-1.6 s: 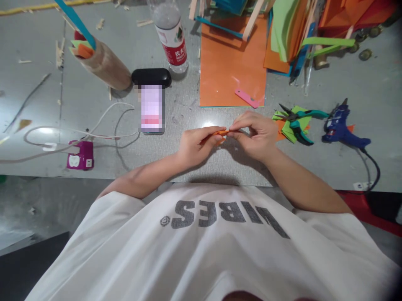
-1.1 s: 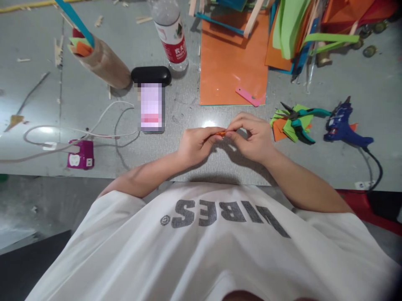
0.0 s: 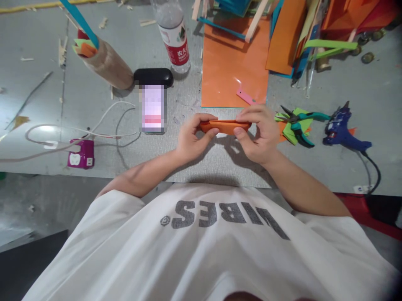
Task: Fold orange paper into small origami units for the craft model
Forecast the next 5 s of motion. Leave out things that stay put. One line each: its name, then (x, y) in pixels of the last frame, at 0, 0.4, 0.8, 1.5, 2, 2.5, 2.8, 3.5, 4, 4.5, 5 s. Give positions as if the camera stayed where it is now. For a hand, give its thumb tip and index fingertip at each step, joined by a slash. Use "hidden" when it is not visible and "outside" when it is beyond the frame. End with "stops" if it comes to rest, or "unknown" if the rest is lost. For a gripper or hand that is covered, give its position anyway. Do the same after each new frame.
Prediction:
left hand: (219, 130)/(215, 119) (216, 129)/(212, 116) (212, 124)/(205, 114) (215, 127)/(210, 122) (217, 136)/(224, 128) (216, 133)/(221, 130) (217, 135)/(222, 132) (220, 133)/(220, 129) (222, 136)/(222, 132) (222, 134)/(224, 132) (220, 135)/(220, 125)
right hand: (234, 132)/(234, 122) (229, 131)/(229, 125) (228, 131)/(226, 126) (223, 137)/(218, 129) (225, 139)/(216, 137) (224, 139)/(218, 137) (225, 139)/(217, 135) (224, 138)/(218, 134) (225, 136)/(220, 134) stops

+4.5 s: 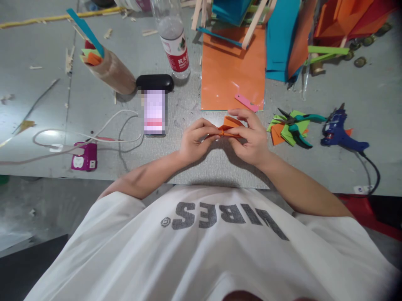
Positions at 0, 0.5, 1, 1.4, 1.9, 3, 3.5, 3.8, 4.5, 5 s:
small folded orange paper unit: (227, 127) (223, 132) (222, 132) (221, 132) (222, 133) (225, 132) (226, 130) stops
left hand: (221, 136)/(223, 134) (220, 137)/(219, 127) (217, 135)/(212, 130) (216, 132)/(212, 134) (216, 135)/(216, 133) (221, 139)/(219, 137) (218, 137)/(221, 133) (219, 137)/(220, 132) (222, 142)/(221, 135) (219, 138)/(219, 136)
right hand: (227, 136)/(221, 134) (226, 138)/(219, 136) (227, 137)/(223, 136) (228, 136)/(225, 136) (228, 137)/(224, 137) (225, 141)/(224, 138) (223, 141)/(221, 138) (224, 141)/(221, 137) (225, 140)/(219, 137) (227, 138)/(229, 133)

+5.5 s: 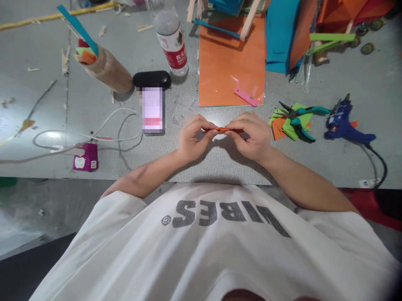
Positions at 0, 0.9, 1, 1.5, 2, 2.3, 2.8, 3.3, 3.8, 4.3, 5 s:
small folded orange paper unit: (223, 130) (224, 130) (223, 130) (234, 138) (279, 126) (282, 121) (279, 116) (268, 98) (243, 120) (246, 126) (249, 136)
teal-handled pliers: (296, 115) (296, 115) (296, 115) (299, 117) (302, 120) (310, 118) (318, 116) (318, 117) (295, 121) (292, 121) (276, 131)
stack of green and orange folded paper units: (288, 124) (288, 124) (288, 124) (288, 124) (288, 124) (288, 124) (279, 129) (276, 119) (267, 120) (266, 119) (252, 135)
left hand: (219, 131)/(216, 132) (219, 127)/(210, 133) (217, 128)/(209, 133) (230, 136)/(220, 139) (275, 120)/(272, 121) (272, 123)/(270, 119) (269, 111)/(266, 115) (260, 103)/(262, 94) (236, 119)/(242, 114) (241, 125)/(248, 116) (238, 133)/(241, 128)
right hand: (223, 132)/(223, 131) (227, 122)/(230, 131) (227, 123)/(229, 128) (290, 126)/(297, 111) (281, 118)/(301, 116) (295, 113)/(313, 113) (299, 113)/(311, 113) (298, 116)/(307, 110) (270, 123)/(288, 111) (271, 124)/(285, 108) (259, 134)/(262, 121)

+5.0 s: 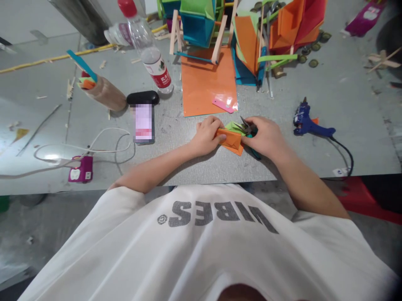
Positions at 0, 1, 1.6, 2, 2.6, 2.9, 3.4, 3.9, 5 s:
small folded orange paper unit: (230, 139) (230, 144) (226, 142) (208, 142) (211, 138) (211, 138) (213, 136) (212, 136) (250, 131)
teal-handled pliers: (250, 131) (251, 132) (258, 127) (258, 127) (258, 127) (258, 127) (258, 127) (258, 127) (261, 124)
stack of green and orange folded paper units: (234, 138) (234, 146) (227, 136) (207, 137) (207, 134) (208, 132) (210, 131) (209, 131) (246, 133)
left hand: (220, 136)/(222, 133) (219, 146)/(220, 144) (212, 141)/(217, 136) (195, 143)/(203, 127) (199, 141)/(204, 128) (199, 140)/(201, 122) (202, 141)/(204, 122) (203, 138)/(199, 124) (230, 120)/(234, 111)
right hand: (238, 136)/(240, 125) (239, 134)/(240, 128) (240, 138)/(234, 135) (219, 138)/(209, 138) (214, 138)/(212, 134) (218, 140)/(217, 115) (220, 138)/(217, 129) (227, 132)/(232, 124) (253, 121)/(259, 115)

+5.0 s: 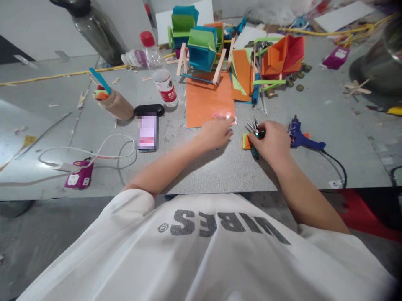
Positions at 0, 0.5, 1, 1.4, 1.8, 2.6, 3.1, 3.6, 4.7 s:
teal-handled pliers: (258, 135) (246, 130) stops
pink craft knife: (225, 119) (219, 119) (220, 136) hidden hidden hidden (225, 139) (225, 139) hidden
left hand: (229, 132)/(232, 124) (201, 126)/(202, 126) (201, 123)/(203, 116) (196, 116)/(200, 110) (204, 128)/(203, 122) unknown
right hand: (250, 134)/(255, 129) (223, 124)/(222, 122) (233, 138)/(227, 139) (212, 141)/(212, 130) (209, 141)/(214, 119) (210, 141)/(207, 114) (219, 126)/(216, 108) (223, 117)/(222, 120) unknown

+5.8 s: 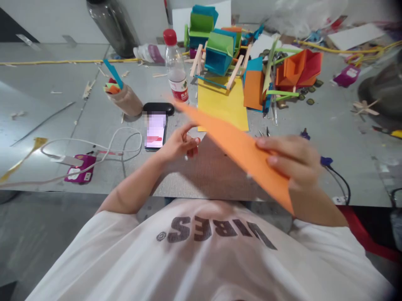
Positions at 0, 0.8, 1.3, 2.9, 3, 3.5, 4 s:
large orange paper sheet: (242, 152) (218, 150) (220, 141) (219, 151) (220, 154) (216, 156) (212, 157)
left hand: (199, 135)/(202, 132) (200, 141)/(200, 126) (206, 142)/(211, 145) (204, 150)/(206, 141) (208, 158)/(212, 154) (215, 170)/(216, 158) (209, 169)/(210, 156)
right hand: (257, 174)/(260, 175) (222, 180)/(216, 182) (222, 150)/(223, 152) (217, 147)/(224, 115) (213, 151)/(216, 119) (218, 147)/(215, 128) (220, 159)/(215, 149)

